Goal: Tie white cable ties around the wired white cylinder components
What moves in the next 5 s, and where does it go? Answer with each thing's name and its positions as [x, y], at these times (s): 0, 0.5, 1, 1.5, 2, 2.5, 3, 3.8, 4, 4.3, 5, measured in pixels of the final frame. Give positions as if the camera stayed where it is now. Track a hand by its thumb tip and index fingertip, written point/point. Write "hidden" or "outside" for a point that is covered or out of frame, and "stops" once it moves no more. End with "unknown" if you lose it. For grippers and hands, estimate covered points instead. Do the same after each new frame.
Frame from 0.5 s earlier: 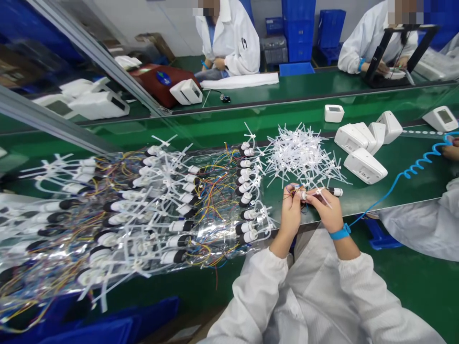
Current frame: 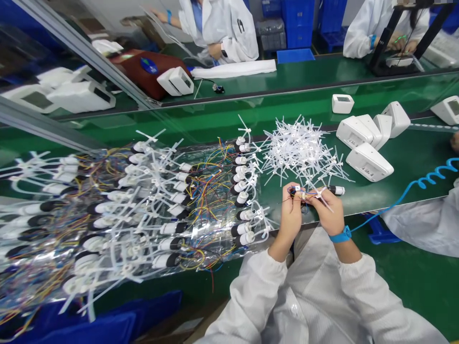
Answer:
small dark wired component with white tie: [301, 193] [301, 193] [305, 195] [309, 199] stops
left hand: [299, 190]/[298, 188] [299, 187]/[297, 186] [303, 189]/[301, 188] [314, 195]/[310, 191] [308, 192]/[307, 188] [309, 193]/[309, 191] stops
right hand: [308, 196]/[306, 199] [308, 196]/[306, 195] [333, 191]/[324, 183] [330, 185]/[319, 182] [316, 192]/[315, 191] [312, 195]/[311, 194] [313, 195]/[312, 196] stops

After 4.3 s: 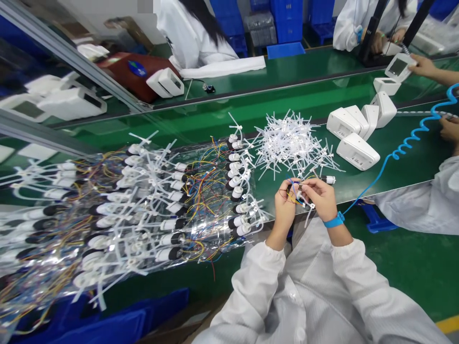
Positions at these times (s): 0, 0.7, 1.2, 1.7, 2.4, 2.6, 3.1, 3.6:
right hand: [300, 185]/[301, 186] [301, 185]/[301, 189] [300, 188]/[300, 187] [300, 187]/[301, 190] [303, 186]/[303, 189] [303, 187]/[303, 190] [312, 181]/[304, 188] [311, 187]/[311, 175]

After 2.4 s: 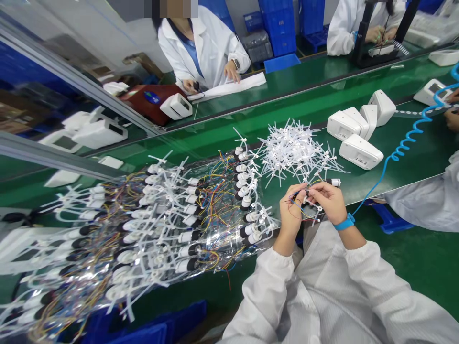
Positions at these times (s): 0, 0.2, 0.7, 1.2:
right hand: [309, 190]/[309, 192] [309, 191]/[309, 194] [317, 185]/[309, 191] [316, 190]/[315, 179]

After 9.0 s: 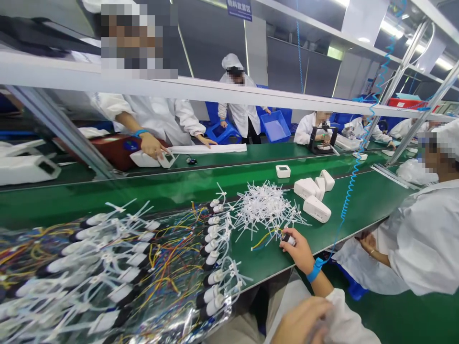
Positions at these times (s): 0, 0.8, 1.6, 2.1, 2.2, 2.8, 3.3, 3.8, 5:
white cylinder component with black end and wires: [289, 239] [286, 242] [278, 242] [277, 247] [274, 247] [268, 243] [266, 243] [263, 243] [278, 250]
right hand: [281, 243]/[281, 233] [280, 247]/[278, 234] [281, 243]/[282, 232] [283, 241]/[282, 237] [284, 238]/[282, 235] [278, 241]/[274, 227] [279, 242]/[274, 234] [284, 239]/[281, 232] [281, 244]/[285, 239]

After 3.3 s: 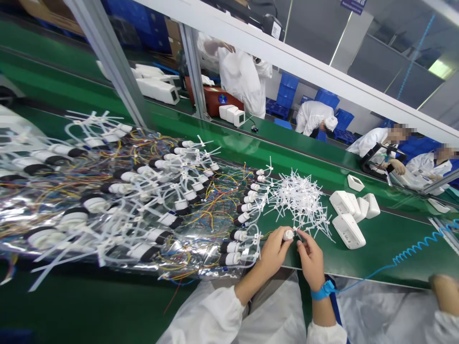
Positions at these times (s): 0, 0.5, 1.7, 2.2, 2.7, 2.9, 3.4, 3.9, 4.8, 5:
white cylinder component with black end and wires: [288, 234] [286, 233] [295, 247] [296, 250] [293, 246] [292, 246] [291, 244] [287, 237] [291, 240] [292, 241]
white cross-shaped cable tie: hidden [299, 232] [303, 242] [305, 243] [310, 242] [310, 241] [309, 240] [310, 240] [309, 243] [312, 240]
left hand: [290, 238]/[293, 235] [288, 237]/[292, 234] [293, 248]/[300, 247] [293, 250]/[300, 250] [292, 248]/[298, 248] [292, 248]/[297, 247] [292, 247]/[297, 244] [290, 242]/[292, 235] [293, 245]/[296, 241] [293, 245]/[297, 241]
right hand: [299, 241]/[297, 231] [306, 242]/[303, 233] [302, 245]/[305, 242] [303, 245]/[310, 250] [308, 243]/[315, 249] [309, 242]/[317, 250] [308, 242]/[317, 248] [306, 243]/[314, 245] [305, 243]/[306, 244] [306, 243]/[306, 245]

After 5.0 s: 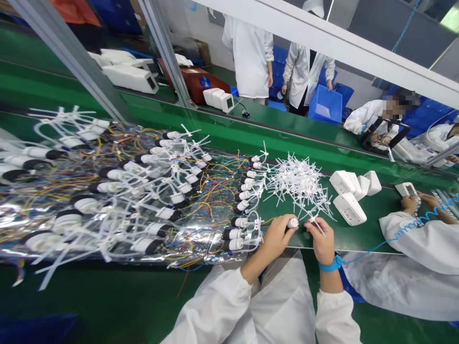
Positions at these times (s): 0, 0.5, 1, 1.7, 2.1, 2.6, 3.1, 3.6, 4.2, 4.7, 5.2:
left hand: [294, 226]/[297, 222] [297, 227]/[300, 224] [296, 227]/[299, 225] [295, 229]/[298, 227] [295, 229]/[299, 228] [295, 230]/[298, 231] [296, 230]/[299, 230] [297, 230]/[299, 230] [294, 232]/[298, 230] [295, 232]/[298, 233] [295, 233]/[296, 235]
right hand: [306, 224]/[308, 225] [307, 223]/[306, 223] [306, 220]/[304, 214] [305, 223]/[302, 221] [304, 224]/[302, 222] [302, 225]/[302, 224] [302, 225]/[303, 225] [302, 226]/[301, 227] [301, 228]/[299, 228] stops

